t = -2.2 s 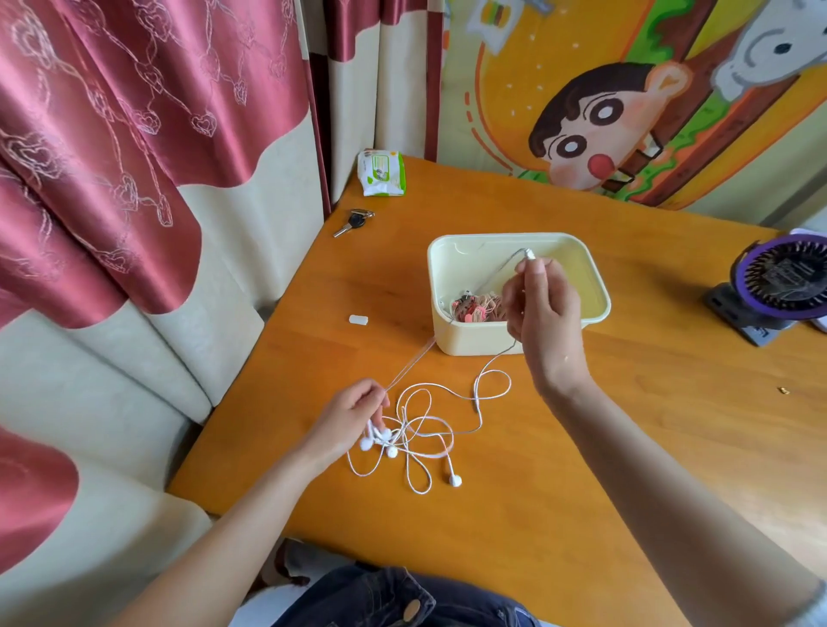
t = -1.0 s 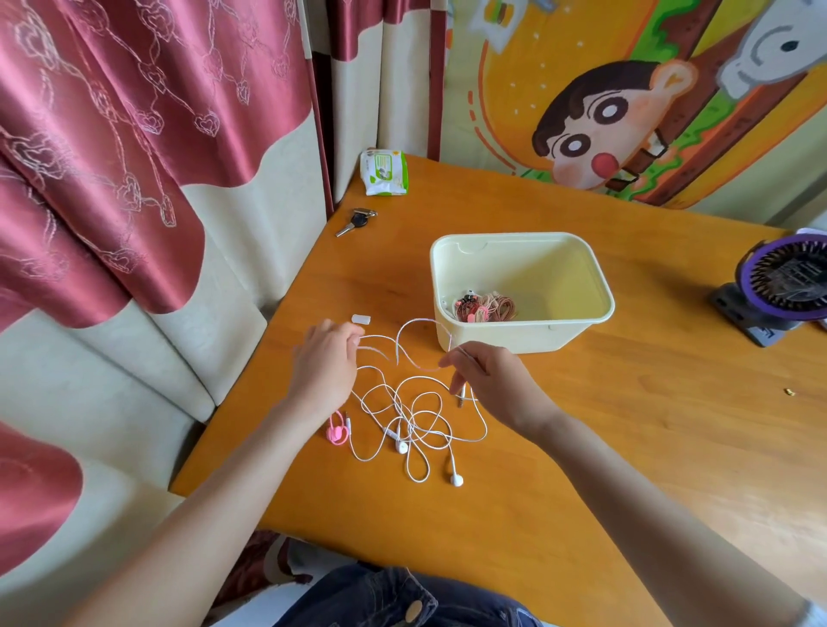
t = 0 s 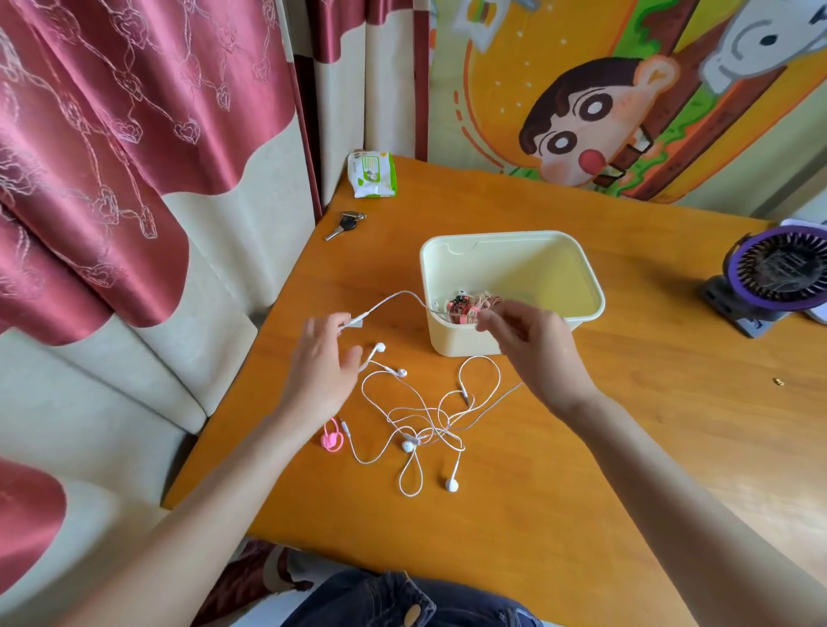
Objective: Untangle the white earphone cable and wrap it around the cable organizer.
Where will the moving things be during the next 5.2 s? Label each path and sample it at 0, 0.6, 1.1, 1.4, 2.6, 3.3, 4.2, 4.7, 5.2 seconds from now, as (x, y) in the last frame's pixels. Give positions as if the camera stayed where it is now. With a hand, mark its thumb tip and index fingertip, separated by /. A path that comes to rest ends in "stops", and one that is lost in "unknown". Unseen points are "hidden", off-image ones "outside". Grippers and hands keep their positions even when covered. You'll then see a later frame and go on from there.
white earphones: (398, 297) (384, 313) (417, 315) (422, 317) (399, 375) (436, 360) (439, 360) (397, 374) (417, 412)
left hand: (355, 343)/(349, 317) (322, 278)/(343, 297) (378, 302)/(402, 304) (385, 315)/(399, 311) (429, 391)/(432, 388) (412, 344)/(418, 370) (418, 347)/(418, 374) (389, 326)/(408, 323) (425, 389)/(430, 407)
right hand: (481, 311)/(481, 334) (479, 364)/(480, 391) (489, 265)/(485, 291) (560, 216)/(537, 240) (453, 389)/(429, 362) (507, 402)/(493, 417) (464, 359)/(459, 388) (428, 400)/(420, 420) (441, 374)/(444, 388)

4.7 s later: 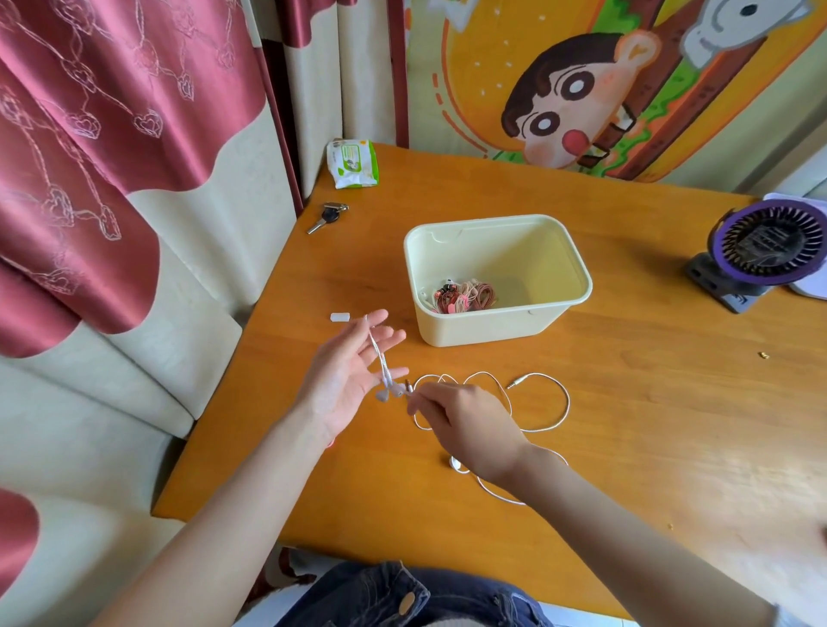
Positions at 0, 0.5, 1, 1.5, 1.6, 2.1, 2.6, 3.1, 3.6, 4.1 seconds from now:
white earphones: (384, 368) (406, 405) (384, 363) (399, 393) (396, 407) (395, 383) (370, 365) (409, 395) (379, 360) (401, 405)
left hand: (374, 320)/(393, 316) (413, 383)/(419, 400) (360, 321)/(376, 301) (410, 381)/(420, 398) (415, 389)/(427, 406) (372, 341)/(402, 326) (366, 327)/(388, 320) (410, 357)/(432, 361) (360, 312)/(388, 298) (409, 375)/(423, 408)
right hand: (417, 393)/(410, 413) (429, 366)/(433, 380) (420, 380)/(407, 398) (419, 385)/(411, 408) (429, 365)/(422, 389) (432, 370)/(428, 393) (408, 403)/(403, 426) (434, 341)/(434, 372) (412, 394)/(416, 426) (418, 371)/(421, 398)

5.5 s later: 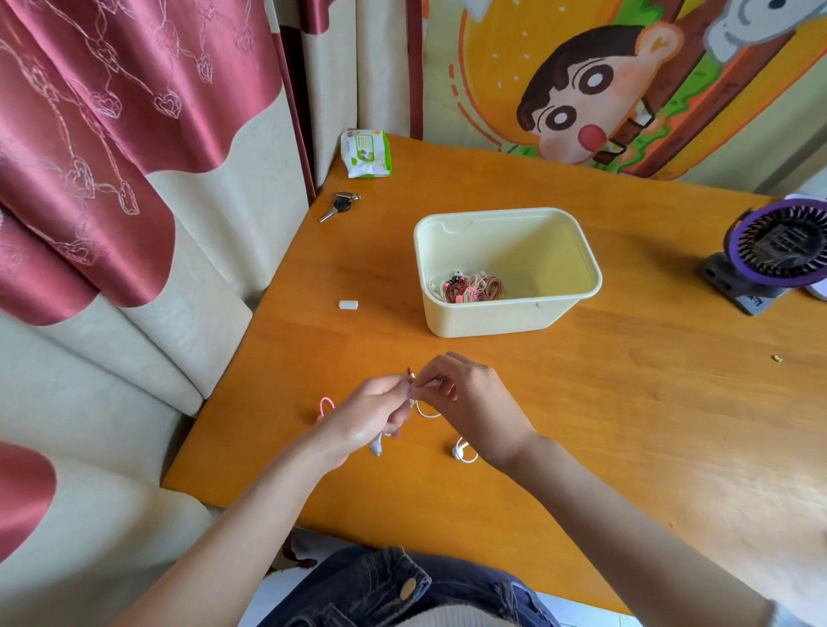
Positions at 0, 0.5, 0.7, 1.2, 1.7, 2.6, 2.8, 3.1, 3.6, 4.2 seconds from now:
white earphones: (385, 424) (395, 467) (365, 438) (309, 414) (352, 418) (364, 411) (364, 409) (373, 414) (350, 404) (350, 398)
pink cable organizer tie: (324, 410) (324, 410) (324, 410) (319, 418) (364, 429) (374, 414) (373, 411) (373, 419) (388, 412) (392, 403)
pink cable organizer tie: (324, 407) (324, 407) (324, 407) (326, 415) (371, 424) (387, 413) (385, 412) (386, 421) (410, 411) (410, 407)
left hand: (409, 378)/(419, 409) (398, 409)/(400, 438) (368, 407)/(370, 430) (332, 419)/(317, 422) (383, 437)/(363, 435) (398, 417)/(394, 416) (397, 417)/(391, 416) (407, 430)/(391, 418) (373, 405)/(367, 409) (374, 393)/(372, 396)
right hand: (412, 389)/(415, 382) (397, 415)/(401, 434) (405, 407)/(399, 411) (432, 428)/(412, 394) (439, 415)/(417, 387) (398, 416)/(385, 414) (398, 411)/(384, 416) (394, 420)/(387, 425) (412, 410)/(401, 413) (409, 398)/(397, 414)

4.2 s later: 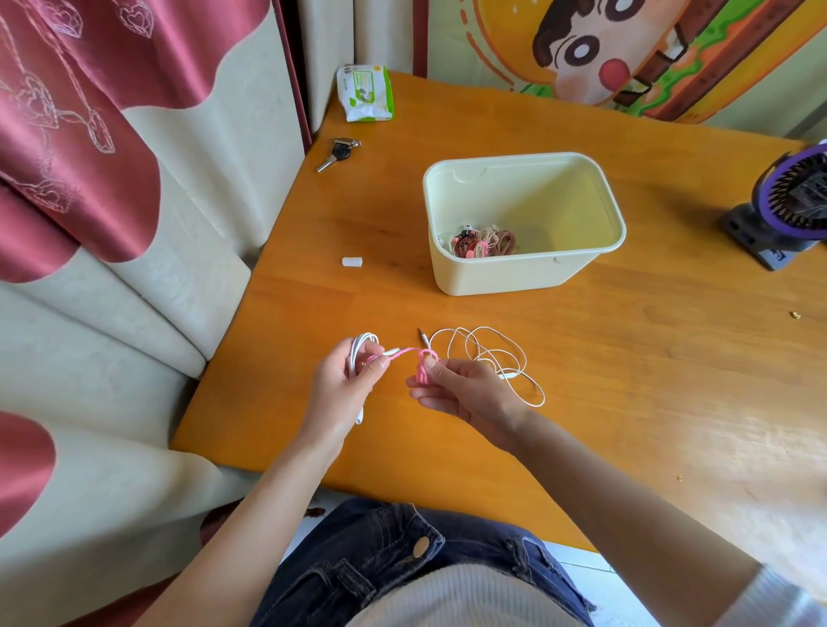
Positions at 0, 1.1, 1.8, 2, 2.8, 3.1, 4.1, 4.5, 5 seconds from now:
white earphones: (360, 358) (378, 379) (373, 377) (369, 372) (371, 379) (368, 341) (383, 414) (392, 388) (408, 383)
pink cable organizer tie: (420, 365) (403, 368) (427, 357) (428, 359) (446, 345) (443, 352) (456, 394) (462, 414) (454, 421)
pink cable organizer tie: (424, 367) hidden (399, 377) (393, 373) (388, 375) (394, 327) stops
left hand: (385, 353)/(383, 356) (400, 366)/(398, 387) (399, 378)/(408, 362) (392, 373)/(404, 359) (396, 379)/(398, 366) (373, 342)/(384, 326) (403, 374)/(399, 383) (396, 366)/(399, 359) (426, 394)/(421, 417)
right hand: (422, 358)/(409, 374) (399, 377)/(401, 369) (443, 346)/(429, 360) (449, 350)/(432, 360) (445, 335)/(436, 348) (422, 353)/(422, 312) (394, 380)/(406, 410) (408, 367)/(415, 391) (419, 362)/(416, 386)

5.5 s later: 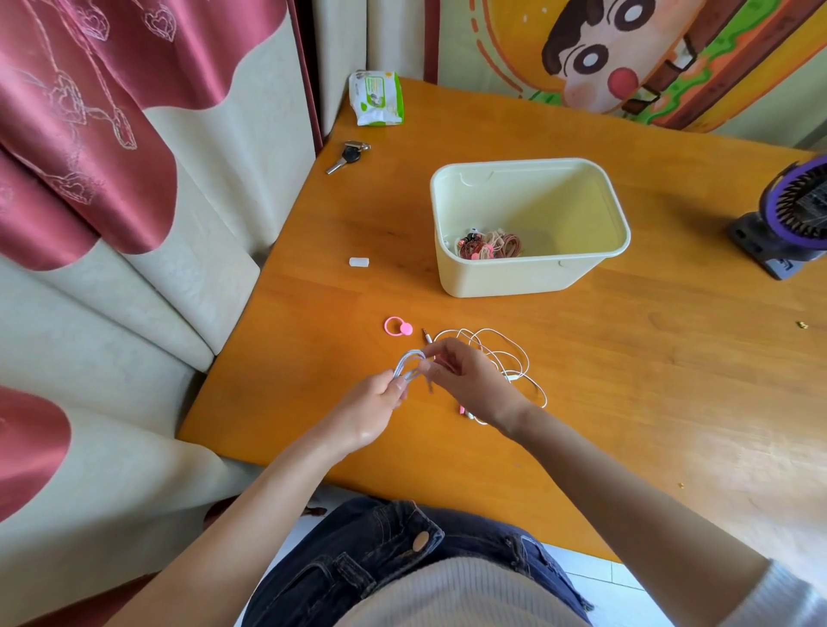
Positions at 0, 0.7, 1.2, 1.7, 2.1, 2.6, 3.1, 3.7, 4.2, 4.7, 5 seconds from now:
white earphones: (407, 366) hidden hidden hidden (418, 363) (424, 355) (460, 359) (449, 379) (432, 379) (434, 360) (422, 360)
pink cable organizer tie: (461, 410) (438, 403) (422, 398) (416, 393) (412, 389) (424, 373) (439, 382) (437, 374) (439, 385) (435, 363) (428, 372)
left hand: (401, 370)/(403, 399) (404, 376)/(421, 376) (417, 376)/(420, 377) (402, 393)/(416, 387) (398, 371)/(411, 396) (426, 343)/(425, 375) (450, 349)/(444, 387) (445, 371)/(433, 384) (438, 363)/(441, 393) (436, 359)/(440, 371) (432, 351)/(431, 371)
right hand: (418, 358)/(416, 360) (423, 348)/(427, 351) (431, 368)/(428, 366) (434, 386)/(413, 375) (429, 375)/(420, 380) (440, 359)/(433, 367) (440, 384)/(436, 397) (430, 375)/(437, 365) (444, 374)/(445, 369) (443, 369)/(435, 362) (437, 374)/(427, 365)

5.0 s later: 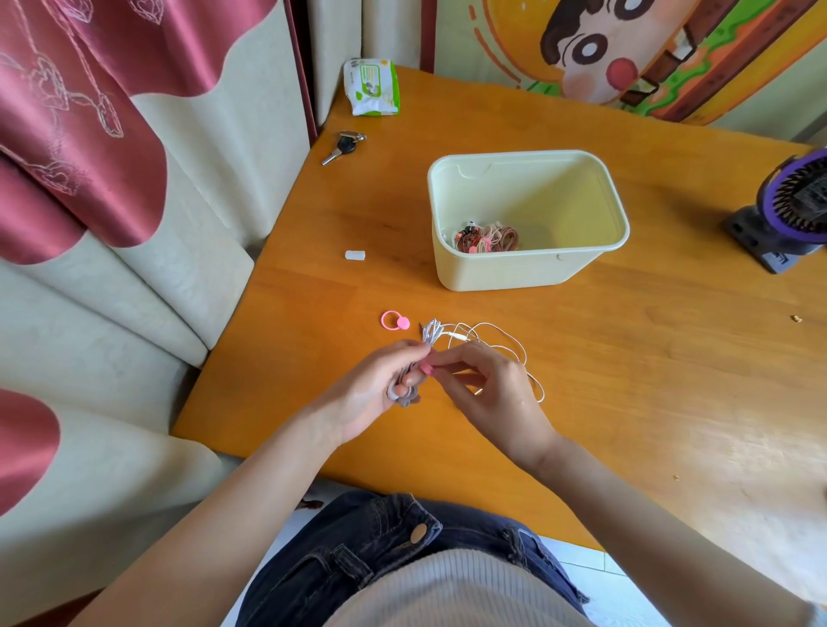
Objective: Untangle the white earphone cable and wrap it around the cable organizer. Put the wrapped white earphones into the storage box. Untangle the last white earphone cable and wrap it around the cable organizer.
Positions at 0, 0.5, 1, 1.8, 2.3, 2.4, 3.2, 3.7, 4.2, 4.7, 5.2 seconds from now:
white earphones: (420, 356) (441, 373) (451, 353) (430, 349) (418, 331) (417, 322) (448, 282) (478, 220) (455, 232) stops
white earphones: (490, 343) (490, 343) (490, 343) (490, 343) (490, 343) (490, 343) (490, 343) (490, 343) (490, 343) (474, 372) (444, 388)
pink cable organizer tie: (426, 367) (431, 397) (427, 351) (410, 341) (395, 320) (400, 312) (436, 272) (477, 223) (456, 247) stops
left hand: (430, 346)/(430, 366) (446, 374)/(449, 386) (437, 350)/(432, 353) (421, 344)/(418, 346) (406, 319)/(398, 322) (409, 315)/(403, 315) (420, 283)/(413, 273) (450, 247)/(447, 238) (420, 271)/(428, 257) (407, 352)/(415, 337) (416, 348)/(421, 357)
right hand: (436, 369)/(425, 361) (442, 372)/(429, 366) (445, 350)/(448, 352) (427, 356)/(427, 355) (411, 332)/(413, 337) (416, 326)/(416, 331) (452, 283)/(454, 291) (502, 218)/(498, 223) (468, 258)/(455, 254) (461, 390)/(461, 382) (460, 367)/(453, 382)

